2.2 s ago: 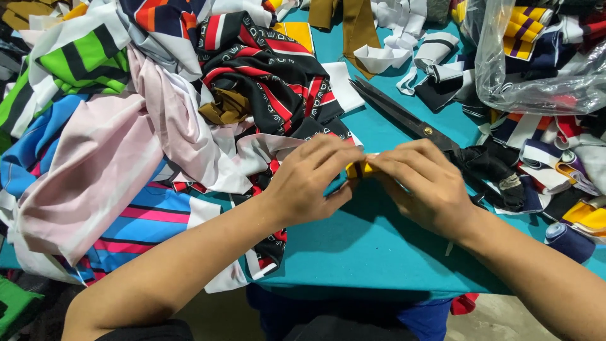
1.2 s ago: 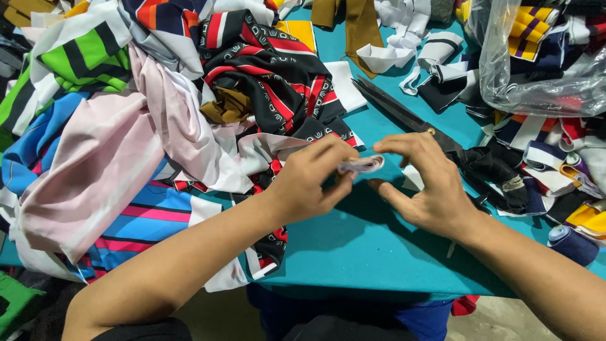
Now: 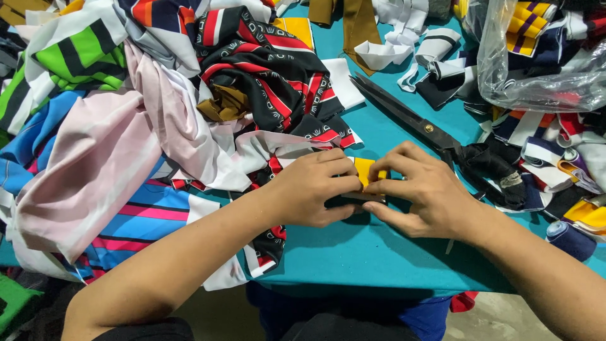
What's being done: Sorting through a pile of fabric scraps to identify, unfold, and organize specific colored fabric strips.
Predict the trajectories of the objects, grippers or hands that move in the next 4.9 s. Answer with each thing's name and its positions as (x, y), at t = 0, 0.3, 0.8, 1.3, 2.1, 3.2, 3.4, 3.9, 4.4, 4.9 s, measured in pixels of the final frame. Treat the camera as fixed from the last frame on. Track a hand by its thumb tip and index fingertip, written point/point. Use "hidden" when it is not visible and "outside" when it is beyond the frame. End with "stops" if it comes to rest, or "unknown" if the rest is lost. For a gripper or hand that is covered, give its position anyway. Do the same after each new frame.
yellow fabric strip with purple stripe: (368, 176) (368, 178) (366, 180) (362, 186) (365, 198) (605, 31) hidden hidden hidden hidden
black fabric strip with white edges: (440, 87) (440, 87) (440, 87) (440, 87) (440, 87) hidden hidden hidden (464, 85) (452, 84)
left hand: (358, 204)/(360, 192) (359, 177)/(361, 163) (353, 176)/(352, 167) (353, 186)/(363, 174) (359, 210)/(353, 188) (472, 109)/(496, 71) (471, 108)/(496, 72) (462, 109)/(483, 70) (448, 99)/(454, 92) (441, 76)/(463, 59)
right hand: (368, 196)/(368, 195) (377, 168)/(375, 153) (374, 188)/(372, 164) (371, 182)/(366, 175) (368, 206)/(365, 191) (603, 35)/outside outside (570, 40)/(584, 11) (504, 191)/(524, 149) (490, 155)/(496, 100)

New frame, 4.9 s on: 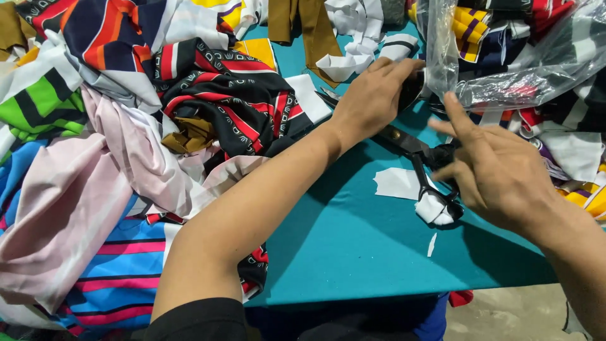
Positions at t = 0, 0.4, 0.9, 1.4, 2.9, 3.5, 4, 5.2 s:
black fabric strip with white edges: (411, 88) (411, 84) (416, 90) (410, 89) (319, 192) (330, 160) (348, 164) (348, 154)
left hand: (401, 81)/(419, 62) (399, 81)/(414, 55) (409, 94)/(407, 79) (411, 99)/(407, 75) (331, 181)/(312, 192) (308, 148)/(317, 170) (340, 191)/(323, 177) (322, 168)/(321, 157)
right hand: (453, 156)/(447, 105) (432, 155)/(424, 101) (432, 141)/(411, 123) (424, 177)/(437, 141) (372, 174)/(366, 140) (361, 151)/(344, 142) (365, 160)/(350, 148) (390, 142)/(380, 135)

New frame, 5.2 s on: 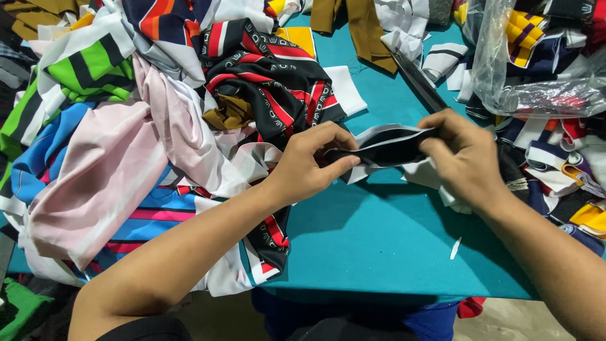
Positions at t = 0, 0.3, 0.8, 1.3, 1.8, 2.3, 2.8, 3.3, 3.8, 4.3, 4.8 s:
black fabric strip with white edges: (386, 148) (388, 150) (389, 150) (375, 152) (378, 153) (396, 177) (414, 165) (443, 170) (413, 137) (425, 162) (402, 162)
left hand: (358, 159)/(358, 148) (353, 169)/(366, 139) (357, 167)/(364, 148) (357, 161)/(349, 163) (367, 181)/(347, 191) (391, 210)/(384, 211) (421, 178)/(411, 157) (439, 172)/(466, 152) (447, 113)/(453, 106) (484, 128)/(464, 115) (423, 75)/(412, 72)
right hand: (426, 142)/(417, 134) (422, 136)/(417, 119) (428, 127)/(432, 120) (388, 170)/(401, 145) (373, 185)/(371, 146) (405, 158)/(392, 151) (431, 148)/(439, 136) (427, 151)/(443, 126) (448, 148)/(446, 125) (423, 152)/(418, 155) (412, 153)/(397, 140)

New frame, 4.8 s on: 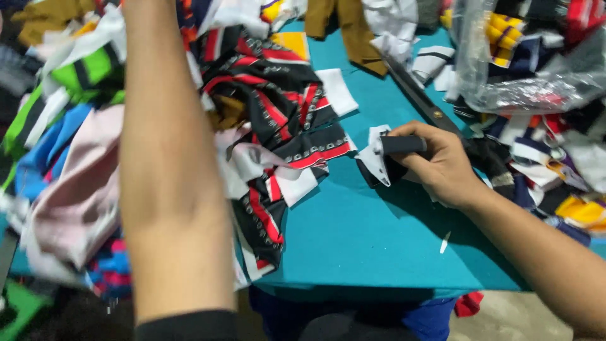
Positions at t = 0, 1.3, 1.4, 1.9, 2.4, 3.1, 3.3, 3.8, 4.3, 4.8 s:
black fabric strip with white edges: (386, 153) (380, 159) (380, 159) (379, 168) (377, 168) (380, 170) (381, 171) (381, 171) (381, 171) (381, 166)
left hand: (399, 68)/(390, 65) (364, 130)/(354, 129) (362, 135)/(351, 132) (360, 148)/(364, 143) (359, 147)/(354, 143) (360, 149)/(349, 146) (359, 153)/(346, 148) (358, 156)/(349, 151) (357, 155)/(353, 150) (358, 148)/(352, 145)
right hand: (396, 144)/(381, 132) (384, 142)/(383, 130) (386, 141)/(381, 130) (382, 155)/(375, 151) (387, 164)/(369, 164) (386, 163)/(379, 172) (385, 166)/(375, 173) (385, 169)/(383, 179) (383, 169)/(395, 181) (384, 164)/(382, 174)

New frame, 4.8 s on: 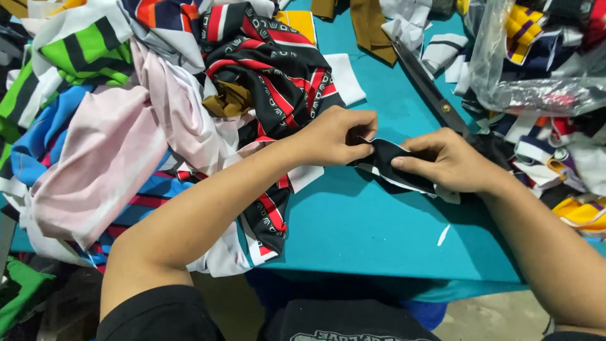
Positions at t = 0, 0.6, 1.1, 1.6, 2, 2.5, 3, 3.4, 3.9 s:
black fabric strip with white edges: (394, 166) (390, 166) (394, 166) (381, 167) (379, 156) (377, 162) (383, 171) (404, 177) (397, 172)
left hand: (372, 147)/(366, 143) (360, 137)/(372, 139) (375, 140)/(382, 138) (342, 152)/(347, 146) (322, 145)/(330, 139) (297, 142)/(304, 137) (345, 156)/(346, 144) (384, 166)/(402, 148) (385, 162)/(400, 147)
right hand: (397, 164)/(393, 174) (395, 160)/(391, 170) (397, 155)/(393, 163) (408, 179)/(410, 187) (421, 158)/(420, 166) (434, 177)/(422, 176) (410, 173)/(397, 168) (408, 165)/(400, 165) (408, 164)/(400, 166)

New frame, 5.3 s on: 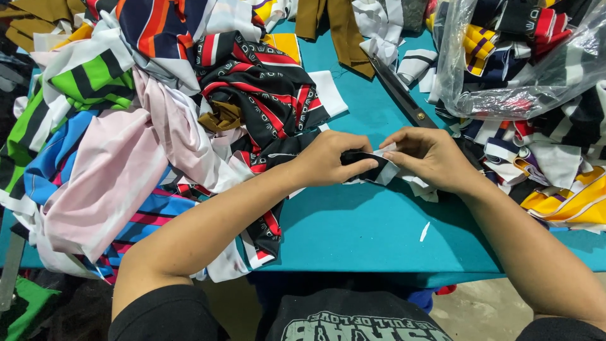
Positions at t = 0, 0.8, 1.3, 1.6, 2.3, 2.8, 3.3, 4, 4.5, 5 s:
black fabric strip with white edges: (371, 167) (367, 160) (370, 158) (372, 159) (371, 159) (371, 161) (392, 151) (393, 160) (405, 159) (406, 152)
left hand: (375, 159)/(370, 161) (367, 141)/(376, 143) (379, 156)/(384, 158) (372, 148)/(386, 147) (379, 156)/(374, 134) (377, 161)/(375, 135) (352, 163)/(328, 164) (315, 167)/(313, 161) (333, 172)/(341, 162) (335, 164)/(339, 153)
right hand: (386, 156)/(379, 149) (388, 143)/(384, 145) (388, 141)/(383, 142) (391, 139)/(384, 141) (383, 148)/(374, 153) (385, 146)/(380, 148) (453, 130)/(449, 128) (475, 151)/(477, 147) (484, 150)/(485, 147) (487, 150)/(484, 150)

